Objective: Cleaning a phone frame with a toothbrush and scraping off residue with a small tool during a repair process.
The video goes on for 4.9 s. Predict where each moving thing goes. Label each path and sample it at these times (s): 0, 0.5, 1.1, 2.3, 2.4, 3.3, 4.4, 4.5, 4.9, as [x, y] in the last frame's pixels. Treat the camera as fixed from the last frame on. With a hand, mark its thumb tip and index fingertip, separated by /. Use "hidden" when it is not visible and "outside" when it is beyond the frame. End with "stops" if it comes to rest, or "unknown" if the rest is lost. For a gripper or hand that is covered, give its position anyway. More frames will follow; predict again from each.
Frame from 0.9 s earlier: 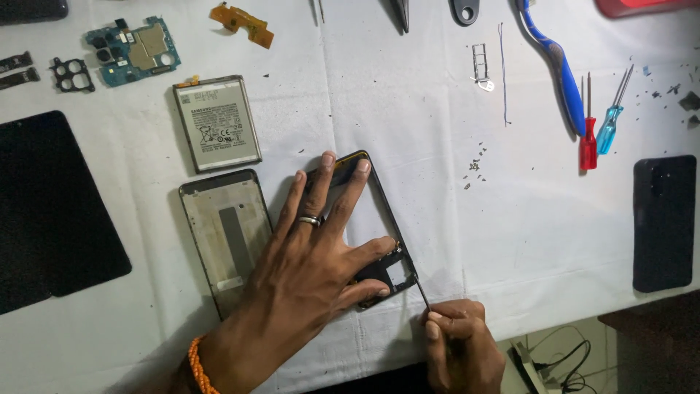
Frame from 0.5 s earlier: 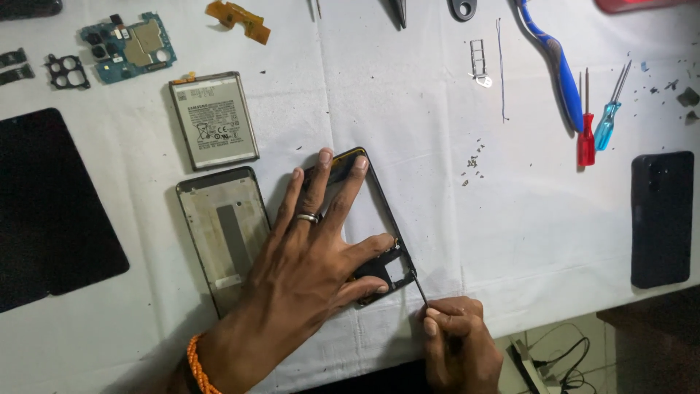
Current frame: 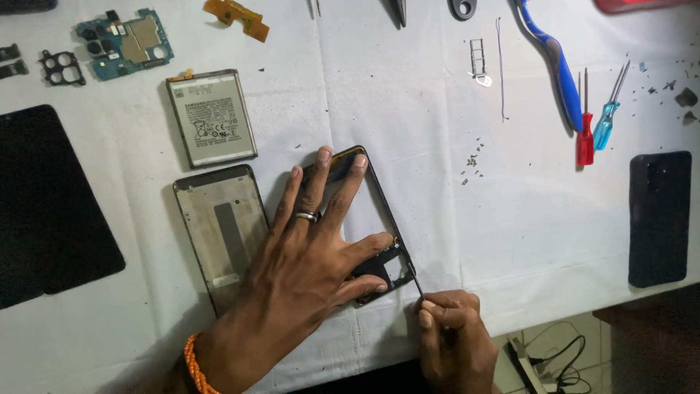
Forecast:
yellow-handled screwdriver: [432, 316] [434, 320] [435, 323] [434, 318] [432, 315] [427, 304] [449, 362] [457, 350] [441, 334]
left hand: [384, 284]/[390, 236] [385, 283]/[388, 239] [383, 284]/[389, 239] [383, 285]/[390, 237] [383, 284]/[388, 239] [384, 284]/[385, 239] [401, 287]/[388, 304] [391, 273]/[377, 287] [377, 303]/[386, 266]
right hand: [429, 312]/[428, 315] [429, 315]/[430, 318] [432, 318]/[434, 326] [431, 313]/[432, 320] [431, 313]/[429, 316] [423, 304]/[421, 301] [449, 359]/[444, 363] [454, 344]/[448, 344] [435, 326]/[433, 330]

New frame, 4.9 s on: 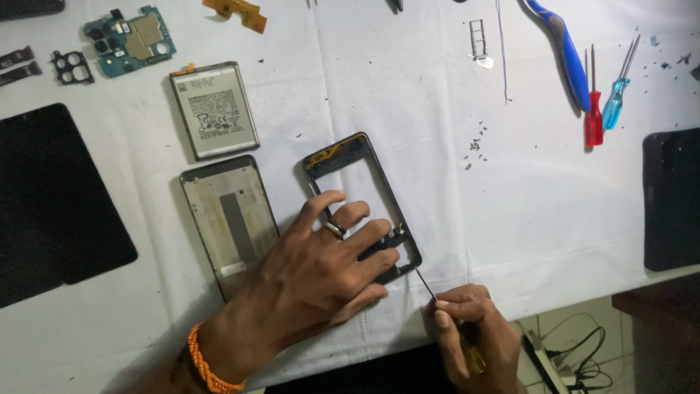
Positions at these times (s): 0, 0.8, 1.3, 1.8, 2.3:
yellow-handled screwdriver: [448, 318] [440, 320] [443, 319] [468, 295] [458, 279]
left hand: [384, 290]/[392, 251] [384, 287]/[392, 255] [390, 285]/[392, 253] [404, 276]/[411, 206] [419, 269]/[420, 221]
right hand: [442, 311]/[440, 314] [435, 316]/[436, 327] [441, 314]/[440, 318] [458, 290]/[463, 286] [448, 276]/[451, 271]

